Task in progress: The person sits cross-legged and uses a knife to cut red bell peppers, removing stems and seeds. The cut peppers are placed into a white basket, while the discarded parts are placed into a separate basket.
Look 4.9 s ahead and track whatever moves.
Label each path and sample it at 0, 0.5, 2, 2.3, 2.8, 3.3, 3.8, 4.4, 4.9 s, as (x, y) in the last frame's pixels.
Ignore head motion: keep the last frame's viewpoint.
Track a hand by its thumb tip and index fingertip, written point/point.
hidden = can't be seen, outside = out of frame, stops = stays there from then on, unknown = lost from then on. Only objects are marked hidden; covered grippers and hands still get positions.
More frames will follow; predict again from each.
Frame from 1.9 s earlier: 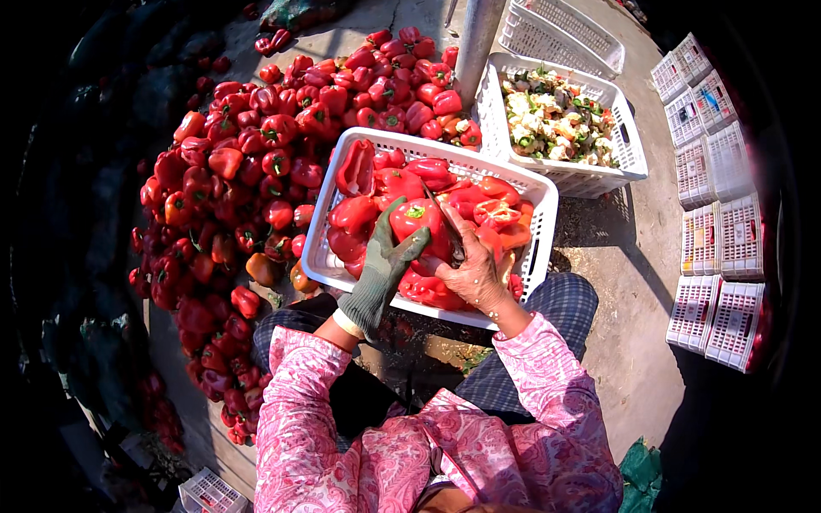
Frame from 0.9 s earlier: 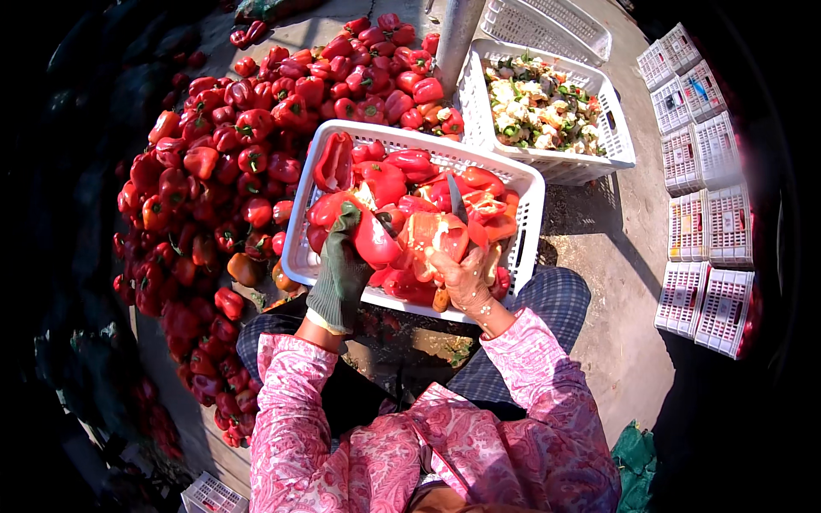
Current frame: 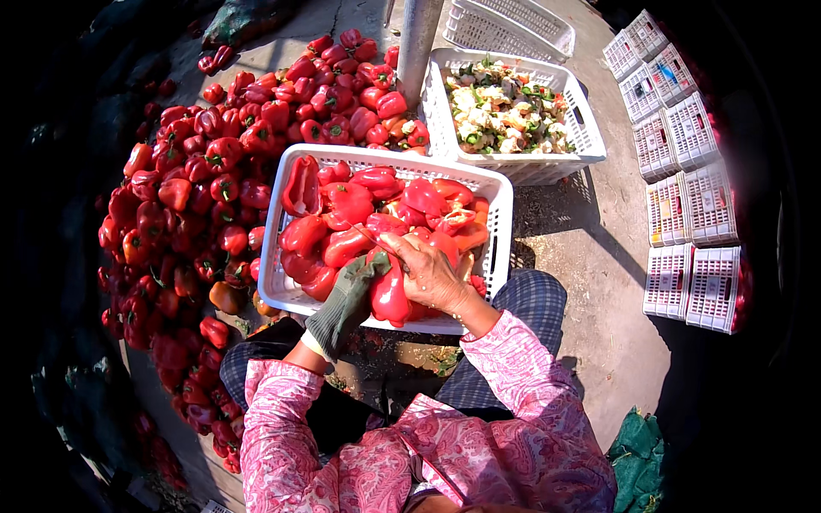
knife with wooden handle: (400, 254) (434, 211) (425, 258) (377, 277) (345, 259) (423, 255) (406, 245) (419, 243) (411, 244)
large red bell pepper: hidden hidden (266, 369) (229, 348) (246, 283) (306, 236) (352, 247) (368, 279) (353, 275)
left hand: (380, 254)/(390, 257) (393, 270)/(382, 248) (270, 367)/(268, 373) (238, 349)/(234, 343) (277, 279)/(239, 238) (308, 246)/(299, 223) (369, 250)/(332, 227) (345, 267)/(355, 249) (329, 261)/(349, 252)
right hand: (409, 265)/(391, 239) (418, 232)/(420, 228) (399, 252)/(408, 247) (367, 286)/(371, 282) (333, 282)/(343, 286) (406, 274)/(402, 259) (377, 270)/(381, 221) (406, 260)/(390, 239) (398, 268)/(393, 218)

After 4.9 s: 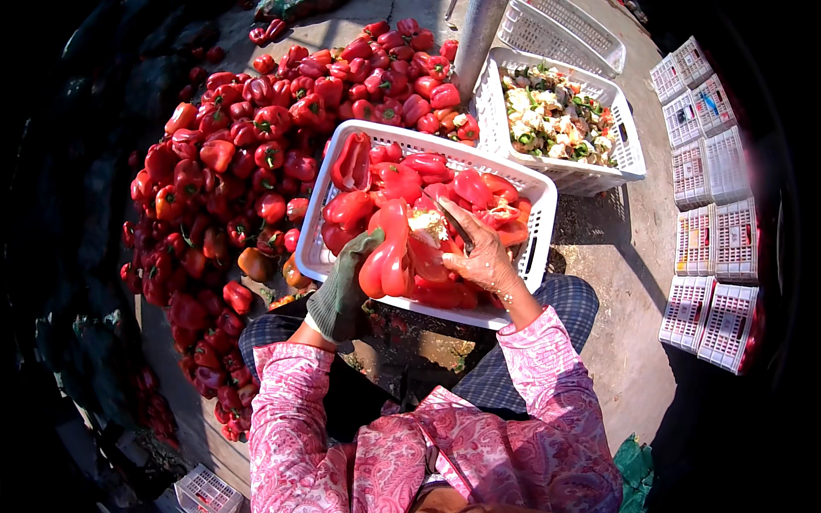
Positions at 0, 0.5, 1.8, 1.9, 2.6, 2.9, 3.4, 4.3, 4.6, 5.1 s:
knife with wooden handle: (459, 231) (451, 227) (497, 224) (494, 224) (601, 163) (591, 157) (515, 249) (384, 232) (431, 263) (467, 235)
large red bell pepper: (405, 250) (417, 264) (462, 262) (464, 266) (455, 256) hidden hidden hidden hidden hidden
long red bell pepper: hidden hidden hidden hidden hidden (266, 380) (295, 363) (336, 231) (375, 205) (379, 205)
left hand: (379, 235)/(398, 229) (409, 255)/(421, 236) (454, 244)/(463, 235) (455, 249)/(465, 241) (350, 239)/(320, 192) (222, 365)/(208, 362) (294, 362)/(299, 368) (359, 248)/(330, 212) (362, 201)/(365, 195) (360, 199)/(365, 192)
right hand: (443, 253)/(445, 202) (438, 241)/(442, 221) (479, 237)/(479, 230) (470, 242)/(470, 232) (580, 140)/(591, 135) (579, 139)/(585, 132) (494, 225)/(492, 228) (385, 262)/(386, 245) (431, 282)/(435, 279) (450, 258)/(450, 244)

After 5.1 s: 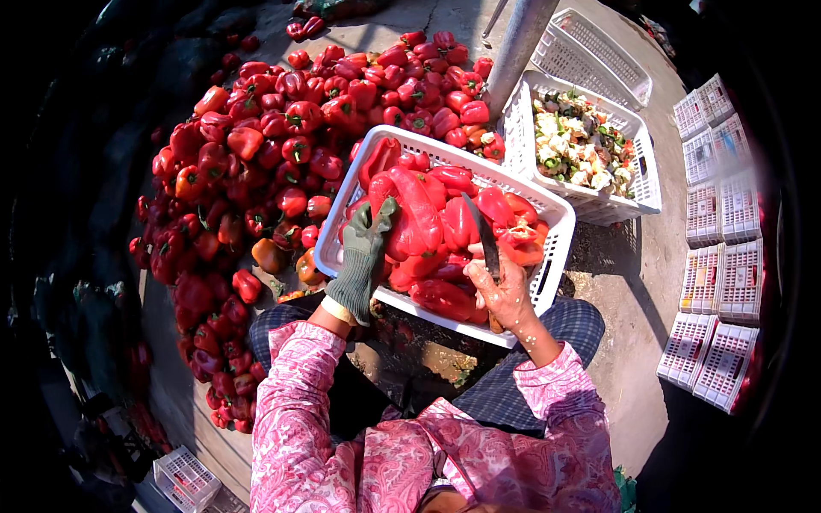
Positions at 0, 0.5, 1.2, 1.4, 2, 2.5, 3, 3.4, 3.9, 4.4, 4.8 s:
knife with wooden handle: (489, 250) (483, 246) (488, 247) (487, 245) (463, 251) (571, 219) (463, 253) (473, 237) (628, 196) (499, 237) (511, 252)
long red bell pepper: (408, 212) (442, 255) (444, 249) (444, 249) (428, 241) (444, 228) (421, 240) (430, 236) (449, 216) (447, 242) (470, 278)
left hand: (390, 203)/(394, 197) (419, 235)/(427, 239) (429, 245)/(434, 230) (429, 248)/(433, 228) (416, 236)/(426, 237) (412, 217)/(425, 221) (427, 274)/(425, 224) (428, 230)/(437, 238) (449, 235)/(433, 205) (433, 244)/(437, 237) (428, 298)/(428, 276)
right hand: (470, 271)/(471, 257) (462, 253)/(465, 253) (469, 249)/(468, 243) (470, 245)/(468, 240) (437, 263)/(436, 259) (568, 204)/(558, 199) (462, 271)/(454, 244) (458, 254)/(458, 256) (632, 166)/(627, 169) (469, 249)/(472, 243) (490, 275)/(490, 265)

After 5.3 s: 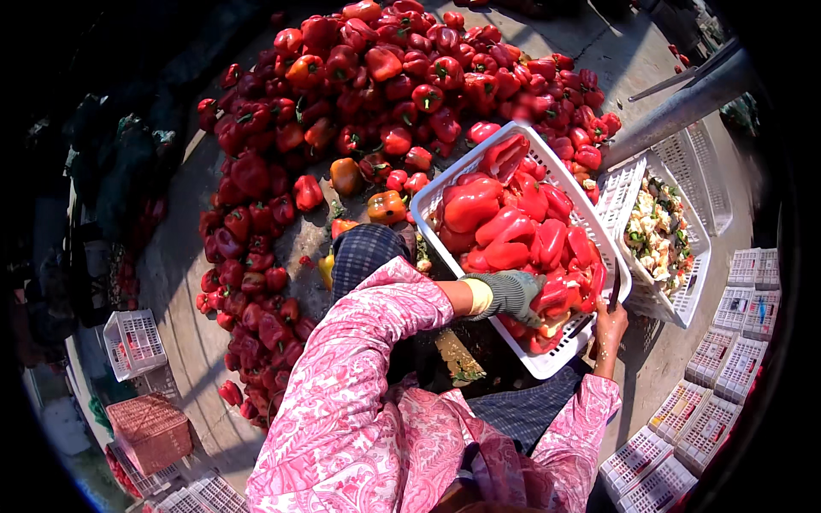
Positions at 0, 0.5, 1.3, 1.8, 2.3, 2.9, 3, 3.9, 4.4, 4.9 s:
knife with wooden handle: (612, 301) (580, 314) (530, 275) (524, 217) (581, 282) (583, 273) (584, 273) (581, 275) (616, 281) (579, 272)
bright red bell pepper: (308, 192) (308, 192) (344, 203) (485, 176) (525, 203) (537, 254) (535, 252) (556, 264) (581, 270) (587, 236)
left hand: (534, 324)/(540, 277) (311, 206)/(295, 204) (340, 204)/(341, 202) (483, 187)/(478, 152) (519, 208)/(522, 187) (523, 226)/(529, 215) (521, 222)/(525, 210) (555, 252)/(557, 237) (549, 267)/(558, 231) (546, 283)/(549, 258)
right hand: (601, 297)/(606, 298) (582, 287)/(578, 283) (518, 280)/(520, 279) (505, 232)/(505, 233) (562, 286)/(566, 269) (570, 265)/(572, 265) (574, 267)/(576, 263) (558, 282)/(568, 265) (598, 268)/(604, 270) (552, 274)/(550, 273)

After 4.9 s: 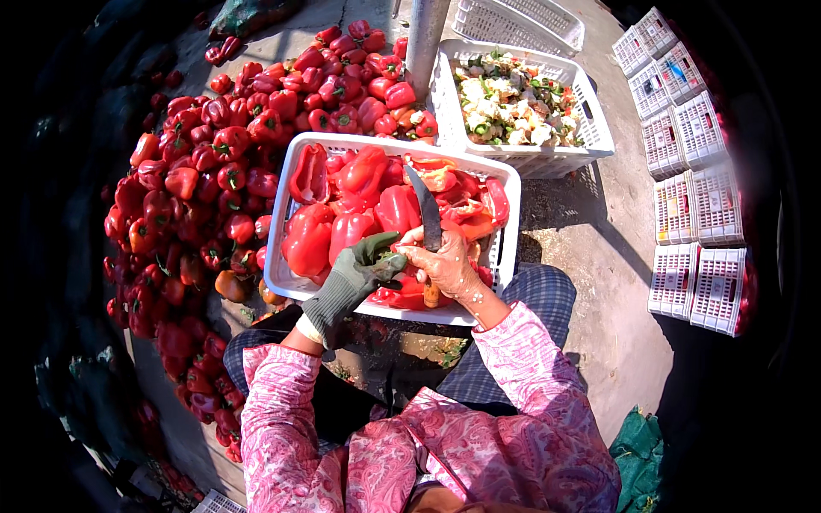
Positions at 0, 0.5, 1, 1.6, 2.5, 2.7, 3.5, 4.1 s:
knife with wooden handle: (430, 224) (468, 194) (516, 156) (525, 146) (305, 210) (387, 203) (440, 219) (416, 261)
large red bell pepper with long stem: (173, 344) (173, 344) (173, 344) (176, 333) (241, 235) (313, 241) (379, 247) (399, 252)
left hand: (402, 264)/(396, 233) (364, 222)/(376, 210) (244, 253)/(219, 213) (186, 327)/(175, 350) (256, 270)/(225, 214) (310, 271)/(300, 221) (345, 227)/(349, 216) (389, 243)/(400, 232)
right hand: (402, 250)/(402, 250) (443, 209)/(450, 186) (492, 144)/(496, 127) (498, 128)/(511, 133) (281, 250)/(295, 211) (354, 237)/(363, 226) (410, 237)/(412, 232) (411, 266)/(403, 245)

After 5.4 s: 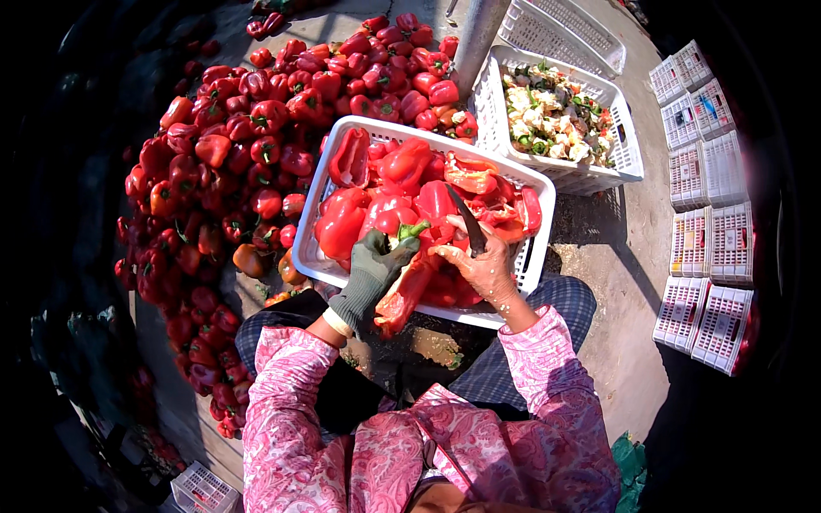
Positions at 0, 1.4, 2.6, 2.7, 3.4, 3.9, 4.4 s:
knife with wooden handle: (472, 231) (456, 220) (585, 208) (580, 192) (535, 219) (494, 232) (466, 241)
red-orange bell pepper: (238, 227) (238, 227) (238, 227) (238, 227) (238, 227) (245, 212) (251, 248)
left hand: (414, 246)/(397, 253) (411, 226)/(419, 202) (364, 154)/(364, 136) (365, 158)/(368, 132) (235, 274)/(220, 267) (237, 214)/(241, 220) (232, 258)/(223, 249)
right hand: (444, 253)/(451, 220) (443, 249)/(455, 192) (583, 175)/(586, 183) (555, 190)/(561, 187) (516, 203)/(518, 198) (479, 220)/(485, 217) (447, 249)/(450, 241)

